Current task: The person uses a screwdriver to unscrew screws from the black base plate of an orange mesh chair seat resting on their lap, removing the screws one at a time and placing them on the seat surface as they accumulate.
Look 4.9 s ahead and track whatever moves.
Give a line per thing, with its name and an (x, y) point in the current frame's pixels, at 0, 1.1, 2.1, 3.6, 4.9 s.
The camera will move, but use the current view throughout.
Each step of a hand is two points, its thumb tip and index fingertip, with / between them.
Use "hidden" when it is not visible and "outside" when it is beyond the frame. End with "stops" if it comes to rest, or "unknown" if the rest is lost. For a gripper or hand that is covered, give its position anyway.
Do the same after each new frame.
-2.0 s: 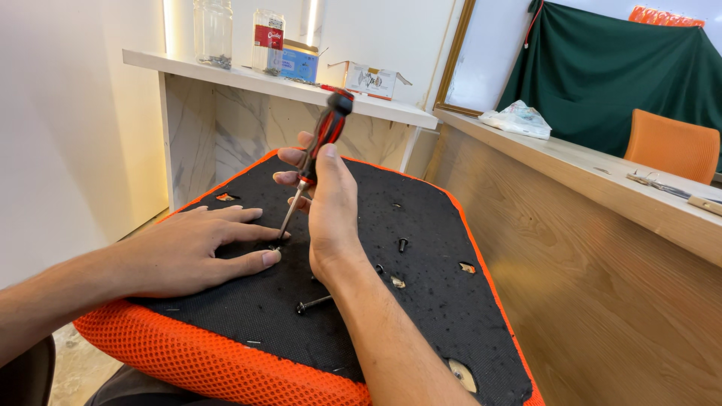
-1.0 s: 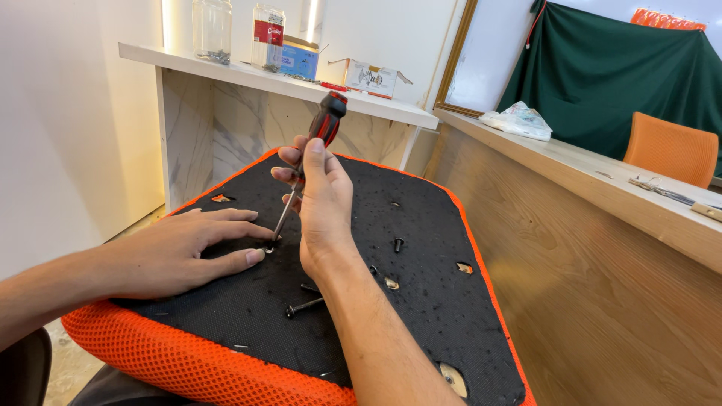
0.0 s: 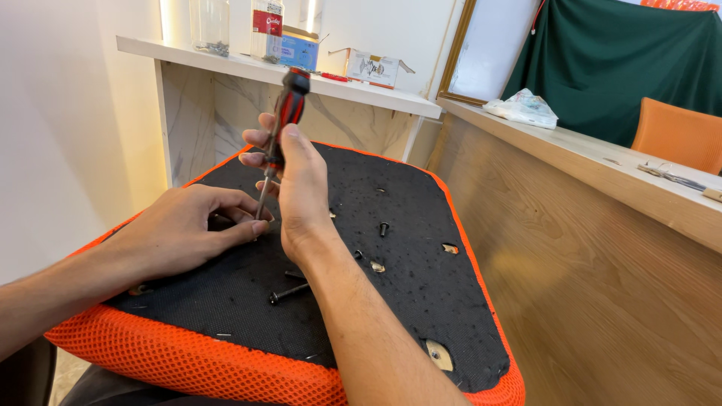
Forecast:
red and black screwdriver: (278, 147) (258, 136) (289, 152) (285, 152) (297, 160)
left hand: (266, 228)/(261, 224) (263, 231)/(263, 224) (264, 238)/(261, 228) (263, 238)/(261, 228) (259, 251)/(249, 209)
right hand: (293, 125)/(263, 119) (256, 129)/(243, 124) (311, 125)/(275, 123) (302, 121)/(266, 124) (293, 133)/(282, 137)

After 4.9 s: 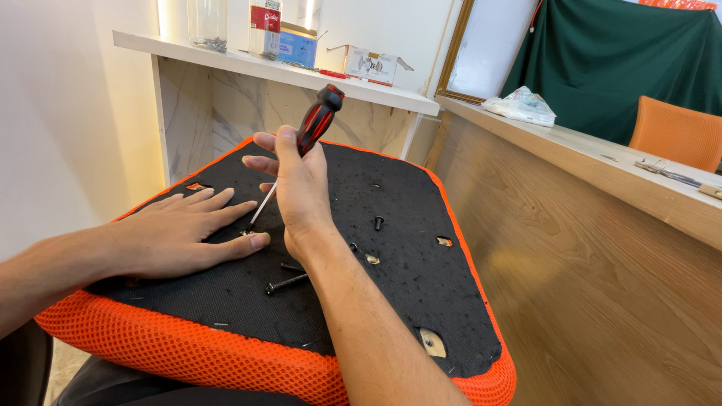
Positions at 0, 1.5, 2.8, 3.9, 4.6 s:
red and black screwdriver: (294, 156) (281, 147) (300, 159) (293, 156) (280, 149)
right hand: (290, 129)/(279, 133) (285, 118)/(277, 128) (293, 131)/(299, 137) (307, 130)/(288, 132) (292, 122)/(264, 125)

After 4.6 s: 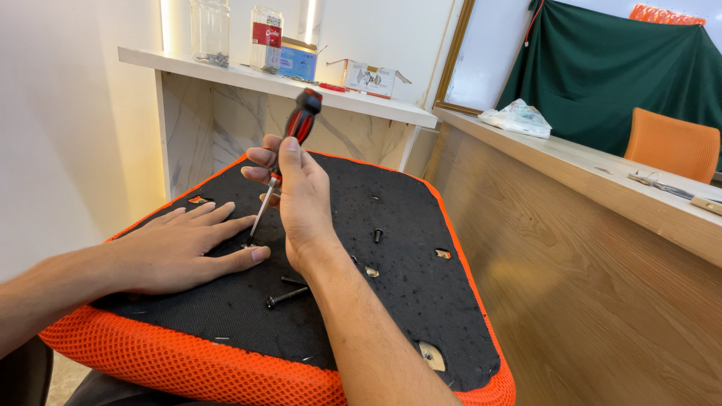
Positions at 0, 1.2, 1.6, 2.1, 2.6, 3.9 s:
red and black screwdriver: (282, 164) (291, 163) (280, 160) (286, 162) (290, 164) (297, 170)
right hand: (294, 138)/(266, 140) (289, 137)/(282, 145) (287, 138)/(273, 143) (296, 137)/(278, 139) (296, 137)/(281, 143) (296, 135)/(290, 146)

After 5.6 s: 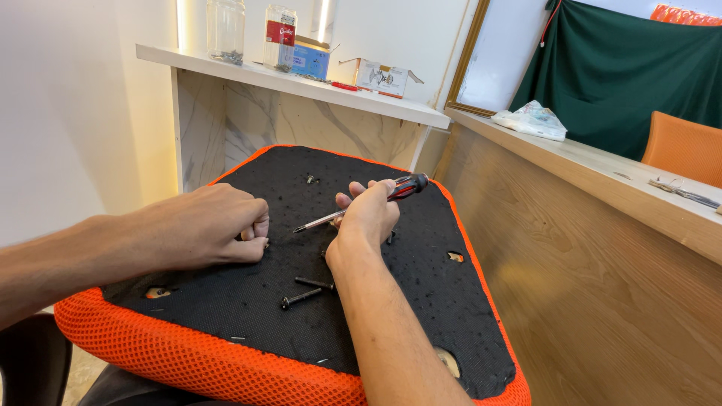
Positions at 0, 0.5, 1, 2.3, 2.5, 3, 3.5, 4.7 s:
red and black screwdriver: (363, 203) (364, 205) (367, 201) (221, 186) (211, 181) (204, 186) (202, 185) (480, 227)
silver screw with dark head: (266, 241) (269, 208) (289, 245) stops
left hand: (261, 247)/(253, 235) (265, 192)/(262, 204) (285, 252)/(296, 242) (162, 277)/(164, 254) (166, 268)/(164, 254) (150, 281)/(173, 256) (179, 270)/(174, 262) (269, 213)/(241, 191)
right hand: (390, 183)/(369, 186) (394, 186)/(370, 187) (394, 178)/(372, 181) (223, 147)/(202, 150) (206, 150)/(190, 151) (214, 153)/(188, 143) (205, 161)/(186, 153) (498, 202)/(475, 214)

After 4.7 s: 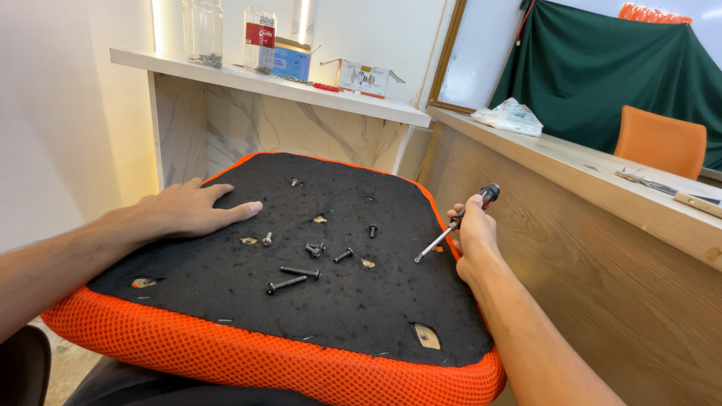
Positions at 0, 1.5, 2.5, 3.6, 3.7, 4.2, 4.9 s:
red and black screwdriver: (459, 220) (454, 252) (464, 231) (455, 232) (455, 233) (464, 229) (474, 240)
left hand: (252, 211)/(224, 191) (200, 202)/(172, 223) (271, 218)/(266, 195) (312, 199)/(307, 192) (309, 201)/(307, 195) (388, 248)/(379, 236) (405, 255)/(392, 245)
right hand: (475, 196)/(454, 208) (455, 226)/(440, 240) (472, 206)/(454, 215) (459, 202)/(440, 216) (458, 201)/(440, 216) (473, 203)/(454, 213) (487, 218)/(468, 225)

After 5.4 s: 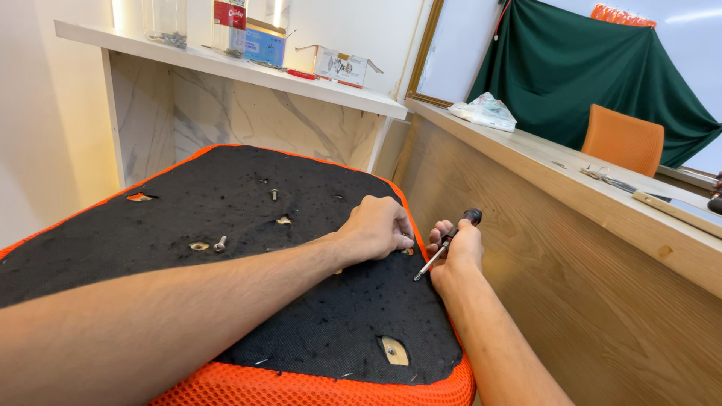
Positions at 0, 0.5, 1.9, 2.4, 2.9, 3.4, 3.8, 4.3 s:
red and black screwdriver: (449, 240) (448, 240) (465, 201) (457, 193) (445, 183) (433, 175) (431, 179) (442, 188)
left hand: (410, 243)/(405, 234) (405, 247)/(411, 241) (388, 241)/(409, 235) (407, 252)/(412, 241) (409, 253)/(405, 244) (404, 256)/(408, 243) (400, 253)/(405, 241) (400, 253)/(390, 224)
right hand: (466, 221)/(448, 224) (466, 221)/(448, 224) (462, 190)/(475, 180) (463, 177)/(456, 165) (455, 164)/(435, 161) (436, 159)/(428, 162) (443, 170)/(422, 166) (433, 179)/(429, 189)

